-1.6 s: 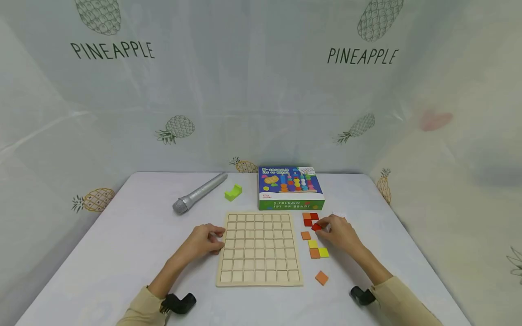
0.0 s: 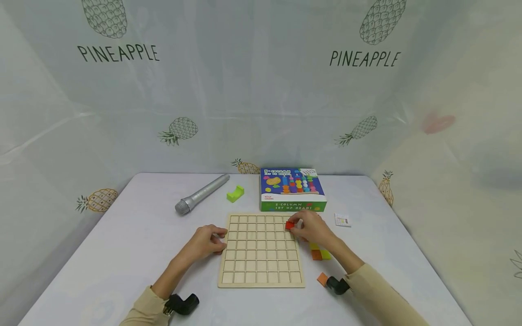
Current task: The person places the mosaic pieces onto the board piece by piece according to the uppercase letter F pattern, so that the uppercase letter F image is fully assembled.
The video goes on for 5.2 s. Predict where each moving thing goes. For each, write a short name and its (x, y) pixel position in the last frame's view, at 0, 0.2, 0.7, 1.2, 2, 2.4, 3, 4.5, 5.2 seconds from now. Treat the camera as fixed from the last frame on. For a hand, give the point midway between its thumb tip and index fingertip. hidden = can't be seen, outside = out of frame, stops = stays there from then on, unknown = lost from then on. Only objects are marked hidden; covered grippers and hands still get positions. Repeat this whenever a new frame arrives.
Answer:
red square mosaic tile: (290, 225) (282, 225) (272, 226) stops
right hand: (291, 230) (284, 229) (273, 230) (270, 230) (271, 230) (272, 230) (298, 234) (322, 223) (323, 225)

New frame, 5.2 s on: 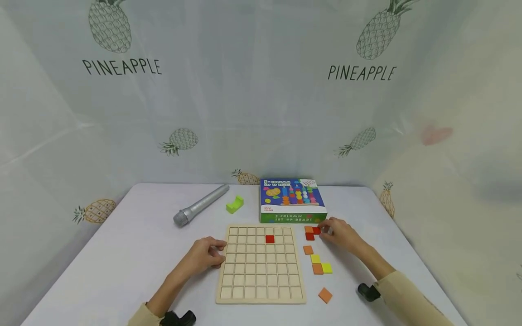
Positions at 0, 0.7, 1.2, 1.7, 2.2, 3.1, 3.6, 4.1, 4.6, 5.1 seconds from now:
red square mosaic tile: (316, 231) (316, 232) (300, 234) (282, 237) (268, 238) (261, 238) stops
right hand: (323, 235) (322, 236) (305, 239) (285, 241) (272, 241) (264, 242) (264, 242) (264, 242) (284, 237) (308, 240)

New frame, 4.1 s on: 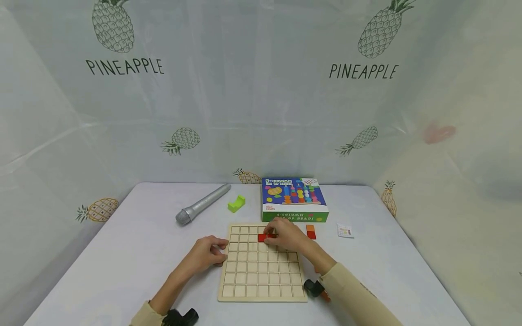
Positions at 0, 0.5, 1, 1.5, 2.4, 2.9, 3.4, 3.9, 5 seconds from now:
red square mosaic tile: (312, 235) (312, 235) (312, 235) (315, 235) (315, 235) (311, 233) (291, 233) (270, 233) (253, 237)
right hand: (265, 241) (286, 236) (309, 238) (316, 238) (318, 239) (313, 236) (292, 237) (269, 237) (251, 241)

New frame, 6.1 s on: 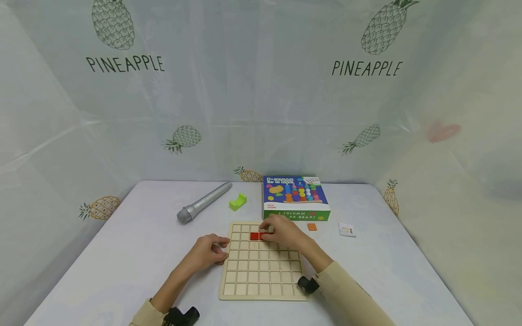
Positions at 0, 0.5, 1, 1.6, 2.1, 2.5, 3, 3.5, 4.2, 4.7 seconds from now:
orange square mosaic tile: (312, 227) (313, 227) (313, 227) (313, 227) (312, 228) (306, 229) (293, 232) (279, 236) (258, 243) (253, 245)
right hand: (261, 236) (296, 231) (314, 230) (315, 230) (314, 230) (308, 232) (294, 235) (279, 238) (257, 246) (254, 248)

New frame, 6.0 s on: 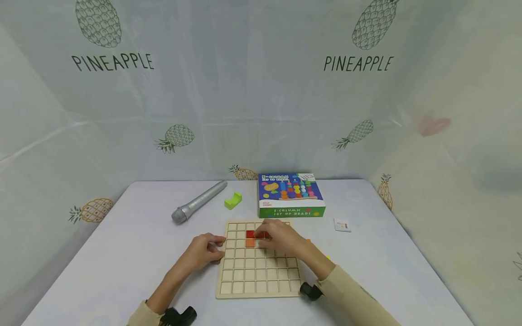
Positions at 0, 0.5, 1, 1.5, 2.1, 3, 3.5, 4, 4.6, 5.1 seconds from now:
orange square mosaic tile: (308, 241) (308, 241) (308, 241) (306, 243) (306, 242) (286, 242) (266, 245) (253, 249) (250, 250) (249, 251)
right hand: (257, 244) (285, 242) (303, 245) (306, 248) (305, 246) (284, 247) (264, 251) (251, 254) (247, 256) (247, 256)

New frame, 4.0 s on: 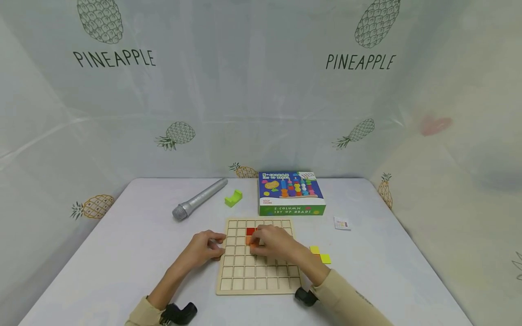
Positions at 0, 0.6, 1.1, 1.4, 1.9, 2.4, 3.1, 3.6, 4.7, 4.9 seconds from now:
orange square mosaic tile: (317, 257) (317, 257) (317, 257) (317, 257) hidden hidden (316, 260) (315, 260) (309, 256) (305, 256)
right hand: (251, 251) (247, 254) (247, 254) (247, 254) (264, 251) (296, 253) (317, 262) (317, 265) (311, 260) (307, 260)

